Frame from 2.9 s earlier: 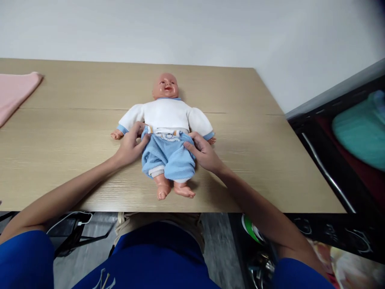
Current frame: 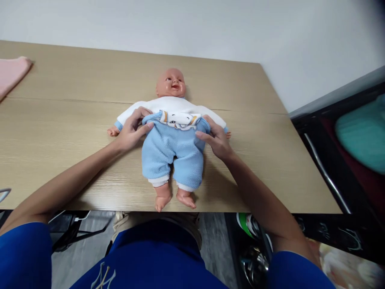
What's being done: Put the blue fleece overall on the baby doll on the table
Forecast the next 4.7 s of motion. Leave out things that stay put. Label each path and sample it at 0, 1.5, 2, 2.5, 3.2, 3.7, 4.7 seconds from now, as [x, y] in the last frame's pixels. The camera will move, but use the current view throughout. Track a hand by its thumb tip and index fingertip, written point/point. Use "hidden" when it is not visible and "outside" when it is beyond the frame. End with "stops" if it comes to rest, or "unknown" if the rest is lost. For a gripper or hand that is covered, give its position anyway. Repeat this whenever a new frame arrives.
baby doll in white top: [173, 127] [172, 124] [172, 127] [174, 129] [170, 125] [168, 128] [163, 128]
blue fleece overall: [174, 149] [169, 139] [170, 143] [172, 144] [170, 142] [170, 144] [163, 148]
left hand: [153, 123]/[146, 124] [147, 153]/[135, 139] [159, 198]/[147, 178] [159, 173]/[154, 162] [148, 118]/[142, 120] [143, 116]/[141, 123] [125, 117]/[130, 116]
right hand: [194, 131]/[195, 128] [172, 177]/[165, 171] [163, 191]/[163, 179] [179, 184]/[174, 176] [195, 130]/[195, 126] [136, 111]/[121, 111] [145, 107]/[137, 104]

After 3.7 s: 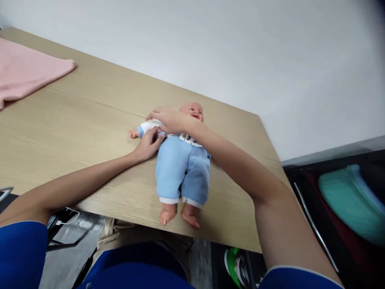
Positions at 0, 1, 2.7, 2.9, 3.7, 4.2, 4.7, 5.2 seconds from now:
left hand: [167, 134]/[161, 138] [154, 131]/[156, 130] unknown
right hand: [159, 127]/[146, 123] [172, 127]/[165, 122] [190, 121]/[190, 122] [186, 128]/[190, 126] [214, 158]/[219, 145] [222, 145]/[234, 140] [209, 148]/[210, 138] [215, 143]/[211, 143]

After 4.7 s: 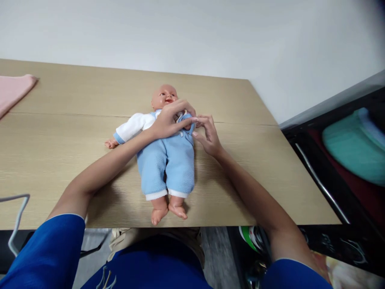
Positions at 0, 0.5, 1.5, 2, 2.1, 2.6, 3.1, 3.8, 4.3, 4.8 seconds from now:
left hand: [198, 123]/[194, 120] [195, 118]/[188, 113] [186, 120]/[185, 117] [184, 115]/[184, 111] [184, 115]/[184, 111] [181, 114]/[181, 111] [182, 116]/[184, 111] [190, 117]/[189, 111] [186, 136]/[185, 130] [185, 132]/[187, 124]
right hand: [191, 134]/[191, 123] [195, 127]/[194, 127] [194, 122]/[195, 129] unknown

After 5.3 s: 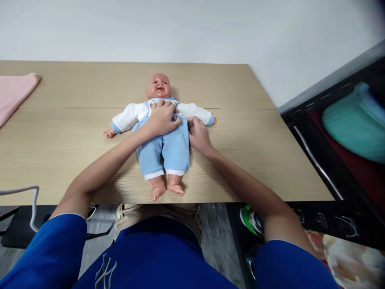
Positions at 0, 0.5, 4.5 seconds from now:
baby doll in white top: [162, 124] [161, 125] [134, 116]
blue fleece overall: [162, 140] [163, 141] [131, 138]
left hand: [178, 119]/[176, 115] [189, 122]/[191, 108] [116, 75]/[139, 83]
right hand: [183, 127]/[185, 125] [217, 107]/[219, 103] [163, 125]/[163, 122]

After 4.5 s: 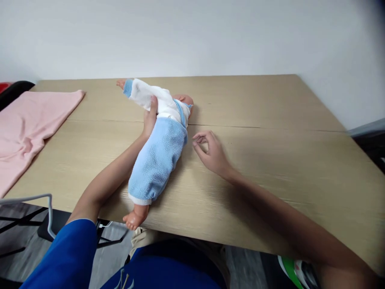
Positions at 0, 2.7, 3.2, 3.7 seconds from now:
baby doll in white top: [164, 132] [191, 156] outside outside
blue fleece overall: [159, 155] [188, 172] hidden [207, 280]
left hand: [153, 94]/[174, 99] [178, 148]/[172, 135] unknown
right hand: [195, 143]/[194, 141] [221, 156]/[221, 135] unknown

